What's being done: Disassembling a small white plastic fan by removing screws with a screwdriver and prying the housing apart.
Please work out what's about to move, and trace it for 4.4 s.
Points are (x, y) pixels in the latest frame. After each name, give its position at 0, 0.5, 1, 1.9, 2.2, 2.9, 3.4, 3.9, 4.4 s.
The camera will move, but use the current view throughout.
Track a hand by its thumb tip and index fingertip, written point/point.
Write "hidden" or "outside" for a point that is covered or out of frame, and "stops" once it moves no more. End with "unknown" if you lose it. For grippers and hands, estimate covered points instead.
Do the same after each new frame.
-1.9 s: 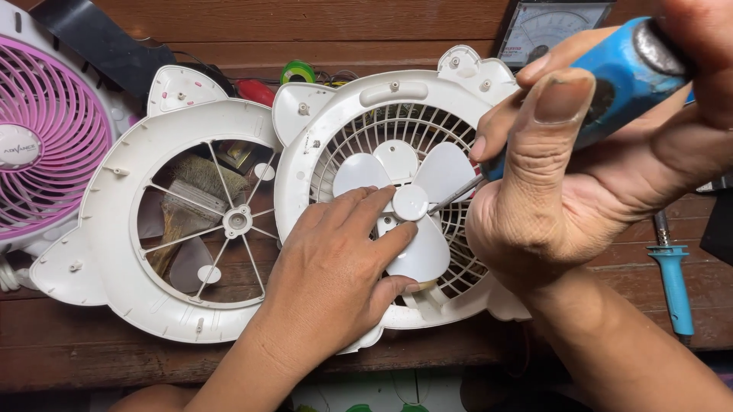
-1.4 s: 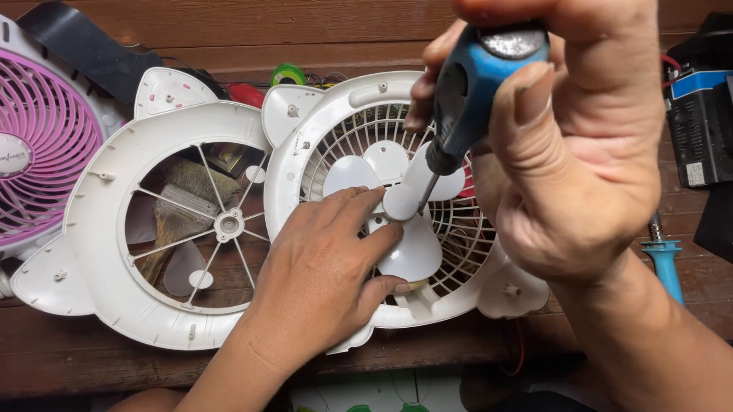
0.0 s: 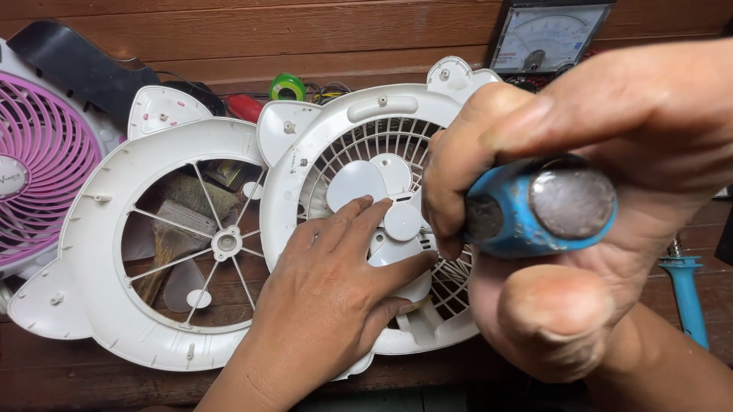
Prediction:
blue-handled screwdriver: (521, 211) (492, 162) (534, 185) (574, 204) (525, 199) (535, 217) (498, 240) (504, 194) (517, 203)
white fan housing with grille and blades: (396, 217) (396, 217) (396, 217) (396, 217) (396, 217) (396, 217) (396, 215) (384, 233) (345, 268)
left hand: (410, 302)/(433, 255) (409, 301)/(427, 258) (406, 306)/(423, 259) (418, 312)/(393, 239) (414, 312)/(380, 232) (438, 295)/(389, 246) (426, 251)/(439, 207) (415, 254)/(421, 204) (209, 214)/(175, 175)
right hand: (582, 178)/(542, 113) (561, 192)/(537, 119) (593, 135)/(564, 59) outside/(585, 109) (723, 141)/(637, 81) unknown

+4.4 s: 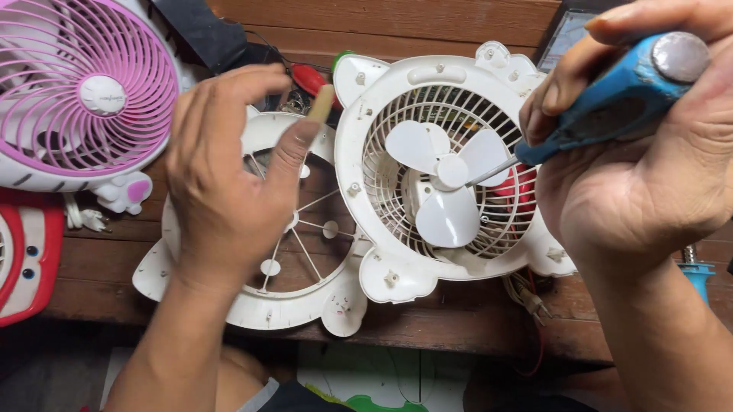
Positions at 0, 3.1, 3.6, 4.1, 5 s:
blue-handled screwdriver: (590, 114) (576, 111) (577, 110) (583, 112) (589, 65)
white fan housing with grille and blades: (451, 169) (451, 169) (451, 169) (451, 169) (438, 160)
white spoked fan cover with ears: (277, 221) (147, 41) (151, 58) (158, 82) (170, 77)
left hand: (315, 120)/(286, 90) outside unknown
right hand: (714, 74)/(622, 27) (679, 65)/(598, 49) (679, 64)/(597, 48) (686, 59)/(600, 47) (644, 8)/outside

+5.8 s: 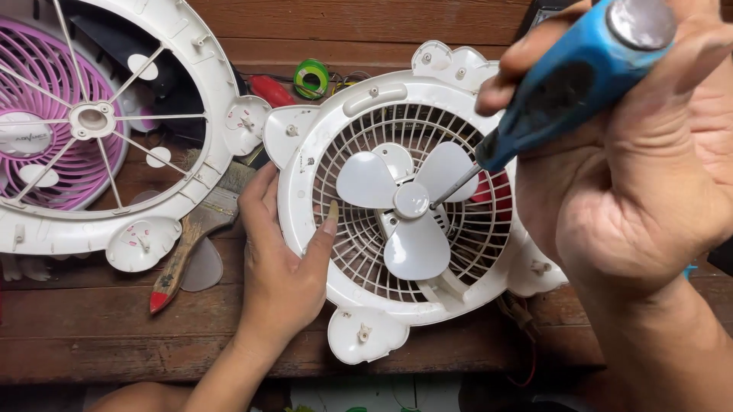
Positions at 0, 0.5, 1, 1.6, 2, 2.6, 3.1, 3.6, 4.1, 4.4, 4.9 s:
blue-handled screwdriver: (544, 101) (530, 115) (537, 123) (571, 129) (506, 106) (555, 107) (600, 126) (636, 146) (578, 181) (557, 165) (531, 160)
left hand: (329, 223)/(275, 167) (327, 227)/(275, 170) (340, 219)/(267, 171) (415, 213)/(445, 200) (441, 193)/(429, 191) (449, 201)/(470, 189) (454, 221)/(438, 175) (302, 147)/(276, 112) (307, 164)/(291, 147) (314, 161)/(294, 144) (352, 211)/(342, 153)
right hand: (704, 41)/(598, 33) (662, 83)/(565, 31) (667, 104)/(623, 51) (684, 89)/(518, 57) (455, 208)/(481, 155) (474, 177)/(460, 155) (472, 179)/(481, 166) (518, 159)/(525, 158) (457, 204)/(461, 199) (436, 209)/(437, 206) (423, 210)/(426, 202)

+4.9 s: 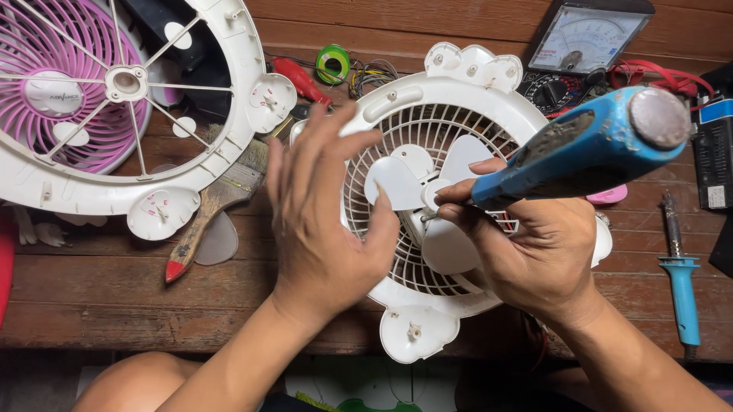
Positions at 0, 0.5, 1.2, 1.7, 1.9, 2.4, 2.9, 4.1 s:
blue-handled screwdriver: (561, 158) (545, 177) (503, 175) (565, 209) (516, 179) (558, 205) (531, 160) (509, 145)
left hand: (380, 201)/(375, 142) (410, 235)/(455, 195) (430, 238)/(407, 187) (422, 256)/(394, 175) (415, 253)/(393, 174) (422, 255)/(393, 174) (417, 256)/(396, 179) (415, 256)/(395, 182)
right hand: (448, 203)/(452, 195) (431, 207)/(446, 205) (597, 154)/(549, 90) unknown

